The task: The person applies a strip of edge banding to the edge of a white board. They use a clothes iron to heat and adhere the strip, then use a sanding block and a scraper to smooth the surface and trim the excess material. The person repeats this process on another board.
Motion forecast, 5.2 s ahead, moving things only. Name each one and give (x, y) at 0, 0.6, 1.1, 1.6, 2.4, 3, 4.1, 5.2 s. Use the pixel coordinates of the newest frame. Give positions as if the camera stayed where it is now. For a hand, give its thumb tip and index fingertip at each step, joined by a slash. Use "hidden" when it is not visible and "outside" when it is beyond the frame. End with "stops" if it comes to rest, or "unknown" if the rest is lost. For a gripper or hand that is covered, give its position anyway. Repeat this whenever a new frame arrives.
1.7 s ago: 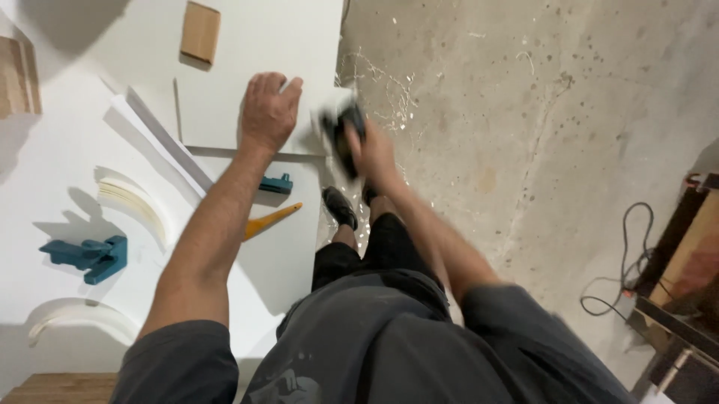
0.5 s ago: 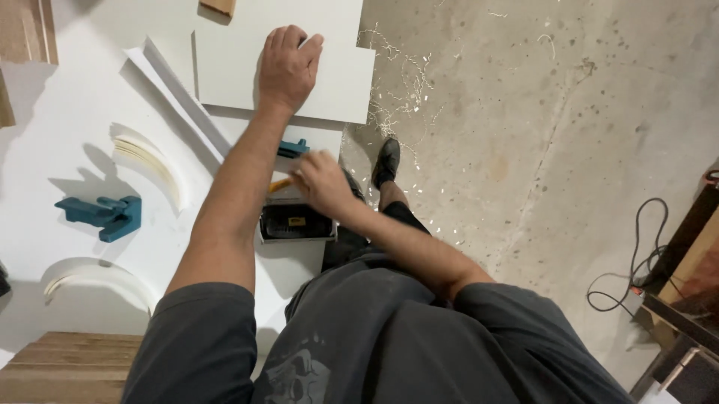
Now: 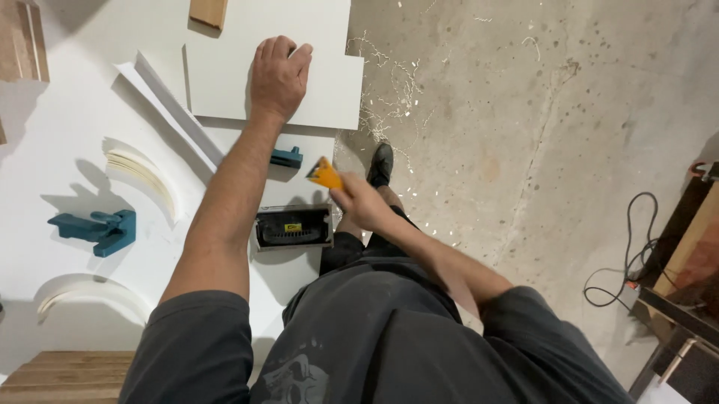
black hand sanding block: (293, 228) (293, 228) (293, 228) (293, 228) (293, 228) (375, 148) (356, 130) (345, 162)
yellow scraper: (333, 183) (355, 155) (364, 91) (413, 114) (340, 154) (288, 183) stops
left hand: (304, 56)/(308, 50) (306, 55)/(309, 47) (308, 57)/(308, 49) (411, 97)/(404, 84) (312, 61)/(299, 57) (312, 54)/(300, 49) (301, 46)/(296, 52) (293, 44)/(295, 52)
right hand: (334, 190)/(331, 182) (353, 146)/(348, 153) (361, 82)/(359, 89) (415, 118)/(407, 114) (266, 195)/(268, 190) (385, 152)/(386, 148) (358, 125)/(362, 127) (343, 168)/(351, 162)

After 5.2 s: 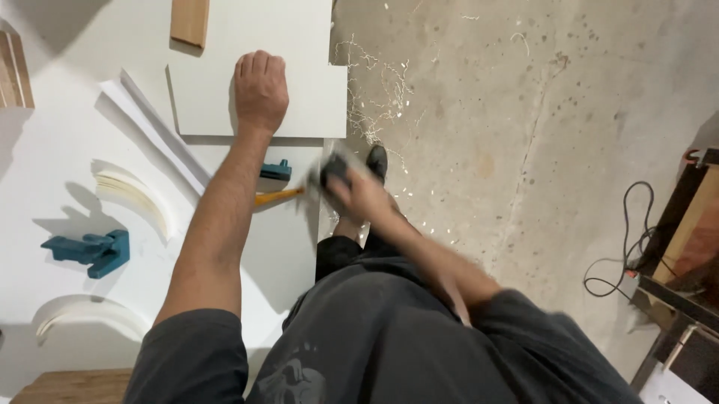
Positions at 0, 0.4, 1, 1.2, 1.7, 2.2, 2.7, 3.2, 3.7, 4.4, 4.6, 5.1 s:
black hand sanding block: (334, 176) (271, 245) (280, 244) (280, 244) (280, 244) (280, 244) (272, 244) (355, 121) (341, 94) (277, 245) stops
right hand: (332, 182)/(340, 175) (277, 236)/(271, 233) (332, 81)/(345, 91) (362, 60)/(351, 65) (340, 93)/(342, 98) (351, 71)/(348, 82) (268, 263)/(258, 248) (355, 125)/(358, 119) (346, 93)/(349, 89) (281, 245)/(268, 233) (341, 144)/(316, 128) (337, 92)/(344, 96)

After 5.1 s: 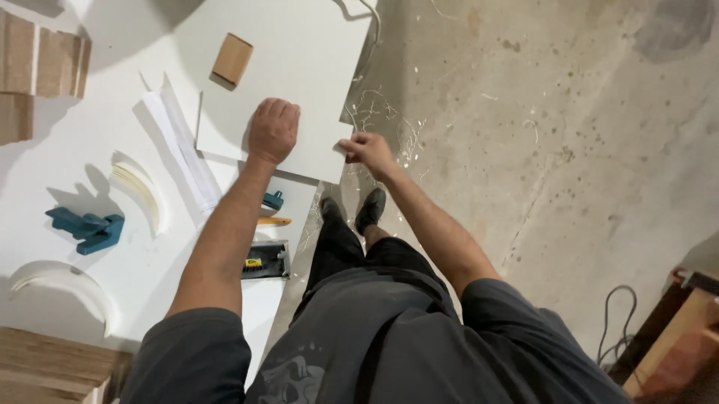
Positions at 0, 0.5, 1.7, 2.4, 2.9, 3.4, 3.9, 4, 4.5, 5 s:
white laminated board: (273, 137) (279, 139) (253, 129) (199, 127) (174, 136) (178, 135) (201, 149) (204, 150) (198, 122) (201, 130)
left hand: (298, 109)/(292, 116) (296, 107)/(291, 114) (241, 226)/(192, 236) (177, 245)/(181, 226) (168, 245)/(176, 229) (181, 237)/(130, 259) (182, 251)/(152, 268) (187, 250)/(158, 267) (218, 205)/(199, 214) (223, 200)/(209, 209)
right hand: (341, 142)/(347, 146) (335, 165)/(337, 156) outside outside/(159, 20) (141, 15)/(171, 28) (160, 23)/(131, 6) (169, 12)/outside (172, 15)/outside (166, 27)/(134, 11) (173, 49)/(153, 39)

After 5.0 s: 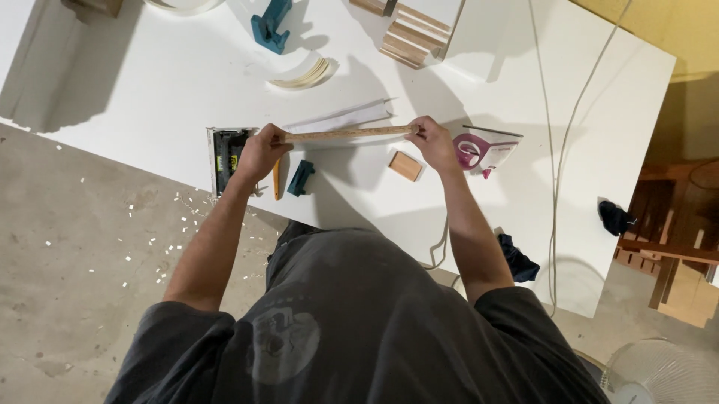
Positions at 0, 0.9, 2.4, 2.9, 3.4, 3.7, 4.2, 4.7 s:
white edge banding strip: hidden hidden outside (383, 193) (350, 140) stops
left hand: (292, 149)/(283, 136) (286, 148)/(284, 134) outside/(201, 7) (337, 208)/(343, 200) (283, 145)/(280, 140) (284, 147)/(279, 140) (289, 146)/(285, 143) (309, 113)/(310, 110)
right hand: (405, 136)/(411, 124) (364, 147)/(369, 121) (360, 178)/(364, 190) (433, 175)/(434, 170) (420, 134)/(420, 129) (417, 132)/(416, 129) stops

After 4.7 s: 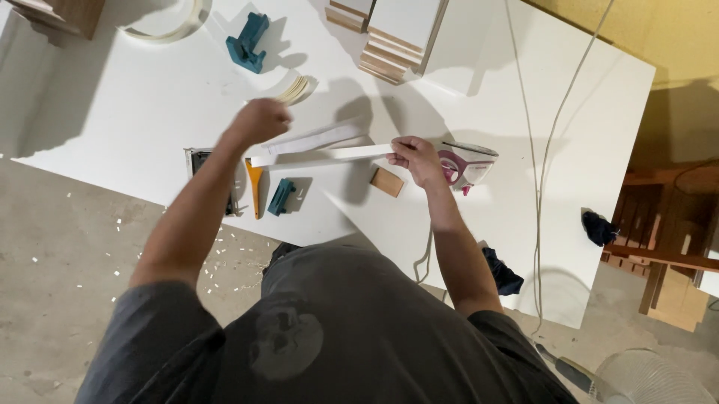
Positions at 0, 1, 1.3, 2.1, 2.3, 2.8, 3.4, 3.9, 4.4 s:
white edge banding strip: (325, 155) (326, 159) (323, 159) (324, 157) (324, 156) (322, 157) (289, 160) (260, 162) (260, 162)
folded white paper sheet: (315, 140) (340, 153) (332, 151) (339, 153) (340, 152) (331, 154) (327, 155) (332, 154) (336, 153)
left hand: (285, 128)/(287, 123) (339, 162)/(339, 153) (348, 157)/(351, 148) (345, 155)/(350, 156) (349, 155)/(354, 156) (304, 161)/(314, 159) (284, 169)/(288, 161) (355, 156)/(358, 158) (355, 152)/(353, 159)
right hand: (393, 144)/(393, 141) (392, 143)/(394, 138) (392, 143)/(394, 139) (396, 144)/(398, 140) (404, 145)/(403, 140) (385, 152)/(386, 150) (387, 154)/(386, 150) (384, 156)/(387, 152) (436, 180)/(450, 172)

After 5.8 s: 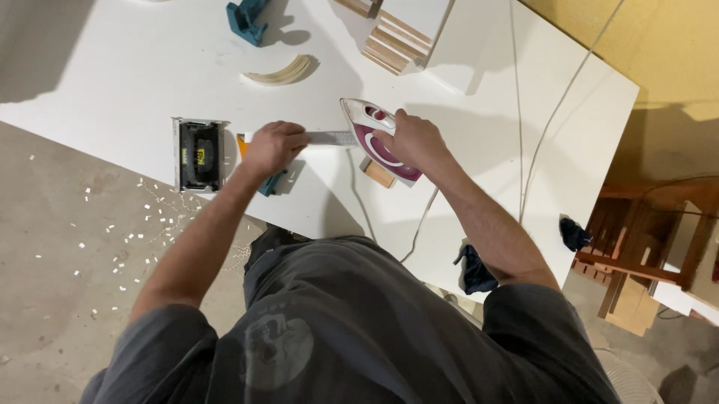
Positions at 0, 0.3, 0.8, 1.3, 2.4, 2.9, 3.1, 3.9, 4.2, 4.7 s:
folded white paper sheet: (329, 138) (301, 135) (295, 132) stops
purple and white clothes iron: (381, 140) (354, 140) (299, 135) (350, 138) (360, 136) (300, 134) (301, 135) (386, 140) (328, 140) (292, 138)
left hand: (305, 144)/(306, 142) (278, 145)/(278, 142) (268, 144)/(266, 139) (273, 136)/(250, 130) (272, 137)/(248, 132) (265, 152)/(259, 153) (280, 150)/(274, 147) (287, 141)/(280, 150) (280, 145)/(277, 149) (252, 146)/(255, 149)
right hand: (378, 132)/(401, 130) (347, 128)/(373, 128) (287, 126)/(317, 122) (342, 129)/(371, 126) (356, 127)/(380, 125) (290, 124)/(321, 120) (291, 125)/(322, 120) (378, 131)/(404, 128) (318, 127)/(345, 123) (286, 128)/(317, 123)

